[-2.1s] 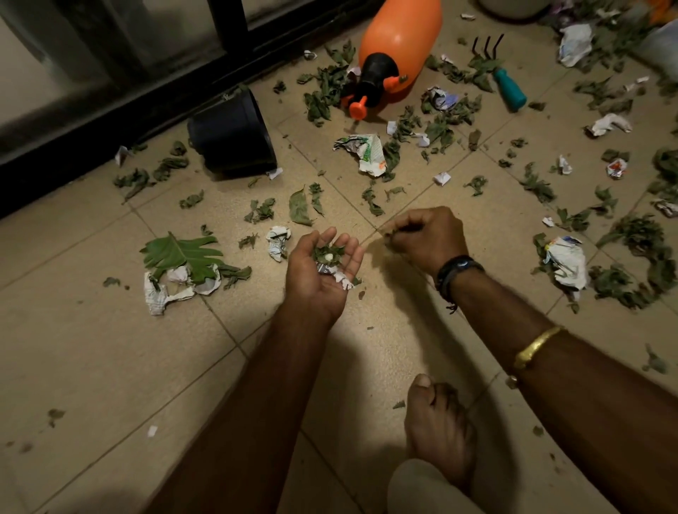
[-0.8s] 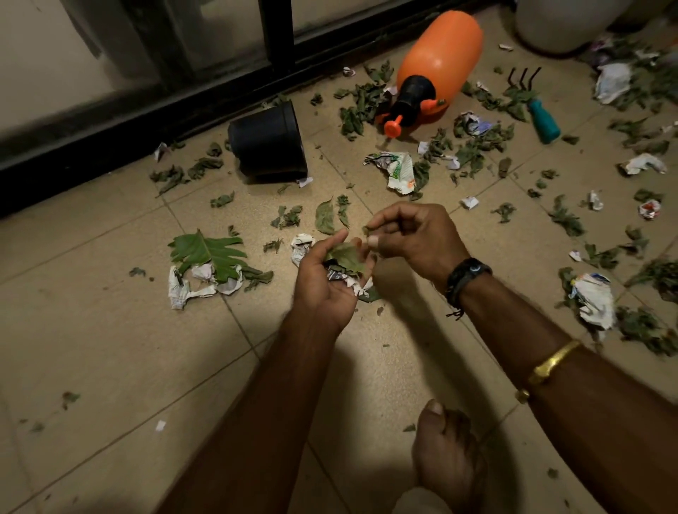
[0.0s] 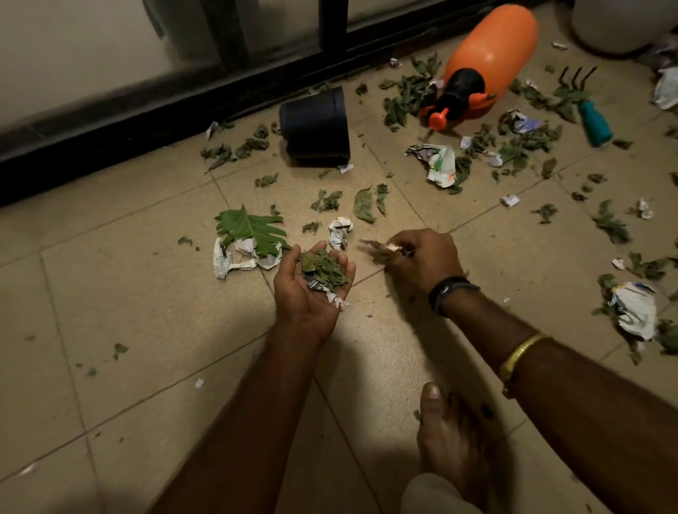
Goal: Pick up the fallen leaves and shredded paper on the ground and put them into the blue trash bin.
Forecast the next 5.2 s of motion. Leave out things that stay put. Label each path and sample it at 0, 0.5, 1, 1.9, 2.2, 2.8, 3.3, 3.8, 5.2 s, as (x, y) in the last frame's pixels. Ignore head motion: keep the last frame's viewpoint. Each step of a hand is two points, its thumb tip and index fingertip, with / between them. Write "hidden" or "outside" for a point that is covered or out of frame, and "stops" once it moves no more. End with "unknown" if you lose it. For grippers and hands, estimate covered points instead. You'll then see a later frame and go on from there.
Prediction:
handful of leaves and paper scraps: (324, 274) (321, 274) (313, 268) (301, 260) (303, 263) (262, 261) (266, 260) (197, 279) hidden
large lobed green leaf with crumpled paper: (251, 234) (251, 234) (251, 234) (251, 234) (251, 234) (251, 234) (251, 234) (247, 235) outside
small crumpled white paper: (339, 232) (339, 228) (339, 223) (299, 252) (299, 259) hidden hidden hidden hidden
red and white paper scrap: (386, 250) (318, 259) (310, 257) hidden hidden hidden hidden hidden hidden
oval green leaf: (364, 205) (364, 205) (364, 210) (362, 220) (309, 245) (263, 253) hidden hidden hidden
left hand: (304, 246)/(329, 244) (320, 243)/(335, 239) (312, 239)/(318, 239) (301, 230)/(305, 228) (296, 226)/(311, 228) (262, 233)/(257, 226) (250, 226)/(268, 218) (190, 252)/(181, 241) unknown
right hand: (394, 253)/(387, 246) (322, 244)/(321, 238) (338, 223)/(341, 206) (363, 222)/(352, 220) (308, 253)/(310, 240) (304, 227)/(308, 227) (265, 236)/(265, 223) (241, 221)/(250, 208) outside

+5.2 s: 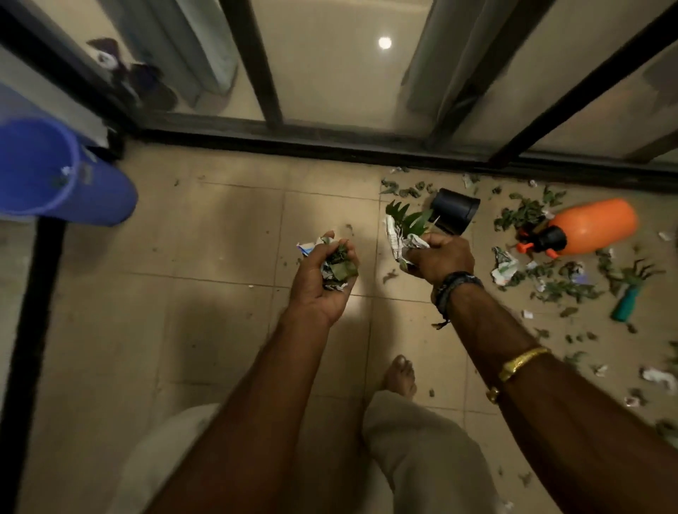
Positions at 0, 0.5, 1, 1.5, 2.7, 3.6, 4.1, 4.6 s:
handful of leaves and paper scraps: (336, 265) (67, 183) outside outside hidden hidden hidden hidden
large lobed green leaf with crumpled paper: (405, 230) (110, 141) outside outside hidden hidden hidden hidden
small bunch of dried leaf bits: hidden hidden hidden hidden hidden (398, 271) (379, 240) (352, 236)
left hand: (342, 245)/(335, 237) (56, 156)/(50, 147) outside outside (388, 180)/(387, 183) (373, 241)/(376, 243) (382, 236)/(387, 238) (354, 232)/(357, 230)
right hand: (400, 252)/(407, 240) (126, 178)/(117, 165) outside outside (410, 220)/(418, 203) (389, 267)/(397, 268) (382, 236)/(390, 233) (392, 245)/(391, 244)

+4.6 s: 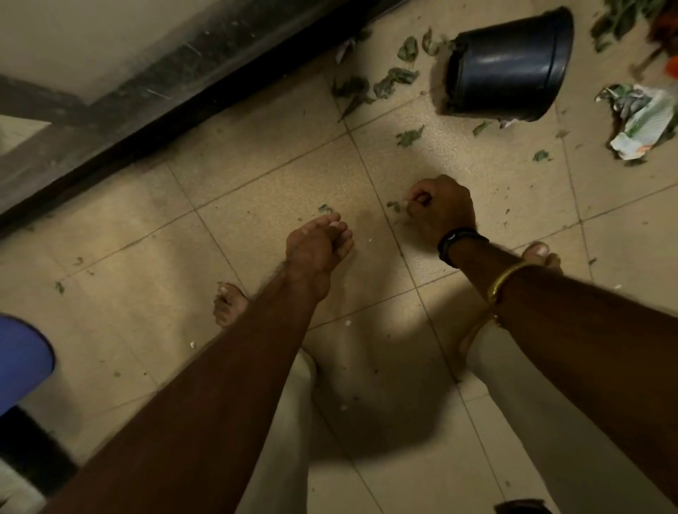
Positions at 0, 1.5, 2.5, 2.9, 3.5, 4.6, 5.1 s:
small bunch of dried leaf bits: (338, 240) (342, 202) (353, 151) (354, 147) (313, 152) (303, 162) (377, 172)
left hand: (338, 232)/(341, 220) (340, 194)/(353, 185) (348, 141)/(362, 134) (353, 132)/(365, 131) (313, 151)/(315, 147) (301, 154)/(303, 149) (382, 152)/(393, 155)
right hand: (410, 203)/(407, 202) (362, 182)/(360, 179) (402, 75)/(412, 46) (381, 116)/(374, 111) (351, 105)/(340, 69) (332, 91)/(332, 89) (387, 164)/(393, 155)

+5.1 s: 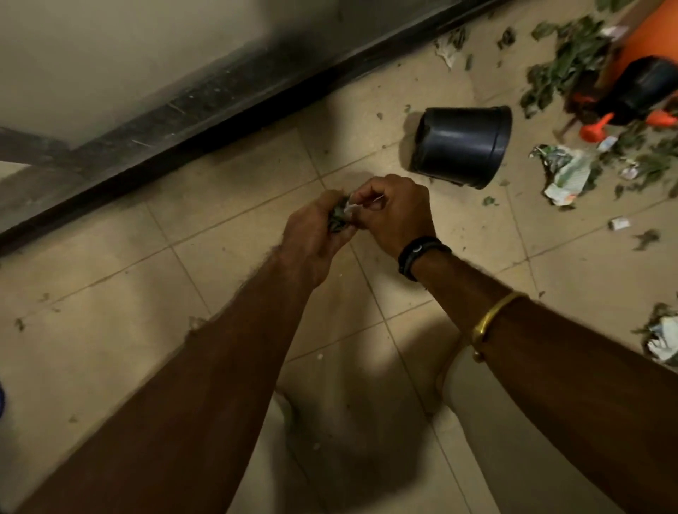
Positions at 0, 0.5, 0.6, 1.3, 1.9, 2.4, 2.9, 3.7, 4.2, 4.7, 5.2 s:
small bunch of dried leaf bits: (340, 215) (400, 209) (403, 208) (423, 201) (447, 219) hidden hidden hidden outside hidden hidden
left hand: (344, 198)/(354, 201) (405, 200)/(404, 195) (405, 201)/(405, 196) (425, 193)/(428, 187) (454, 207)/(454, 198) unknown
right hand: (349, 209)/(355, 201) (467, 202)/(464, 179) (465, 190)/(463, 169) (494, 200)/(507, 174) (529, 208)/(531, 208) unknown

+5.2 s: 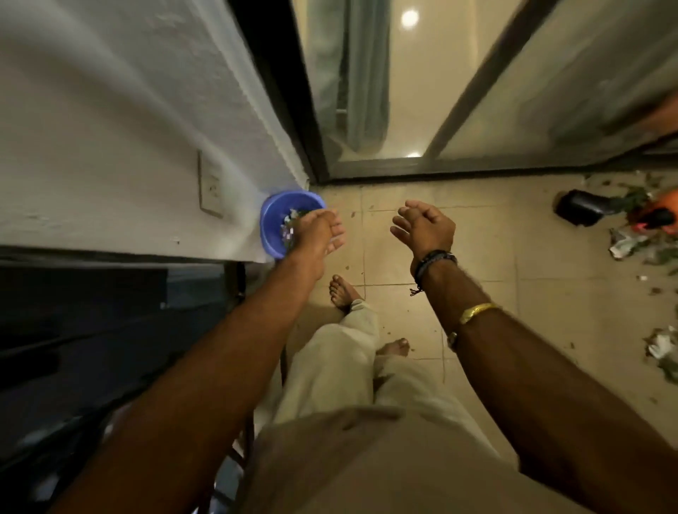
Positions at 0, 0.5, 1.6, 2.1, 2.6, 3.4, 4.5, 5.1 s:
left hand: (336, 212)/(340, 213) (613, 300)/(610, 294) outside outside (670, 392)/(667, 393) outside outside outside
right hand: (406, 212)/(406, 206) (671, 353)/outside outside outside (648, 419)/(646, 420) outside outside outside

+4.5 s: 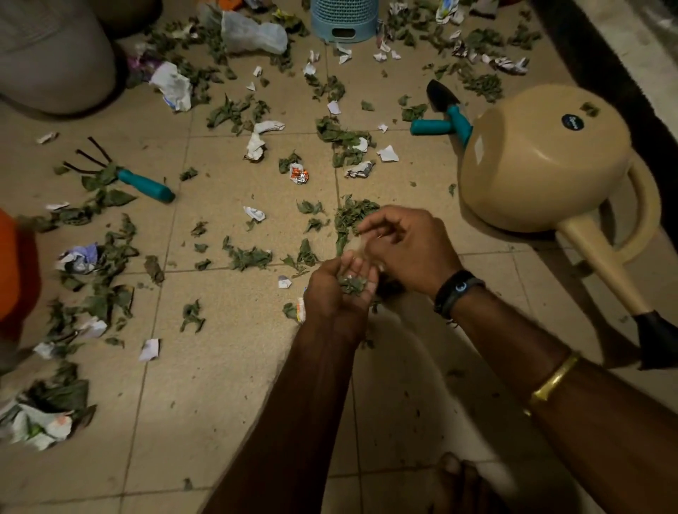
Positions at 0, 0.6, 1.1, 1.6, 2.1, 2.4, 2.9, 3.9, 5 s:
bunch of wilted green leaves: (356, 214) (356, 242) (343, 294) (292, 325) (290, 338) (304, 343) (268, 356) (272, 357) (283, 369)
large crumpled white paper: (329, 314) (329, 314) (329, 314) (329, 314) (329, 314) (321, 316) (310, 319) (270, 330) (281, 338)
left hand: (346, 260)/(362, 252) (317, 274)/(332, 266) (311, 282)/(350, 275) (286, 299)/(293, 294) (285, 307)/(294, 306) (291, 317)/(322, 310) (258, 334)/(261, 322) (268, 322)/(277, 317) (278, 332)/(284, 328)
right hand: (368, 242)/(361, 231) (377, 245)/(357, 239) (356, 281)/(349, 278) (369, 280)/(356, 252) (339, 297)/(341, 276) (299, 338)/(293, 307) (299, 341)/(308, 296) (317, 310)/(307, 297) (340, 348)/(339, 337)

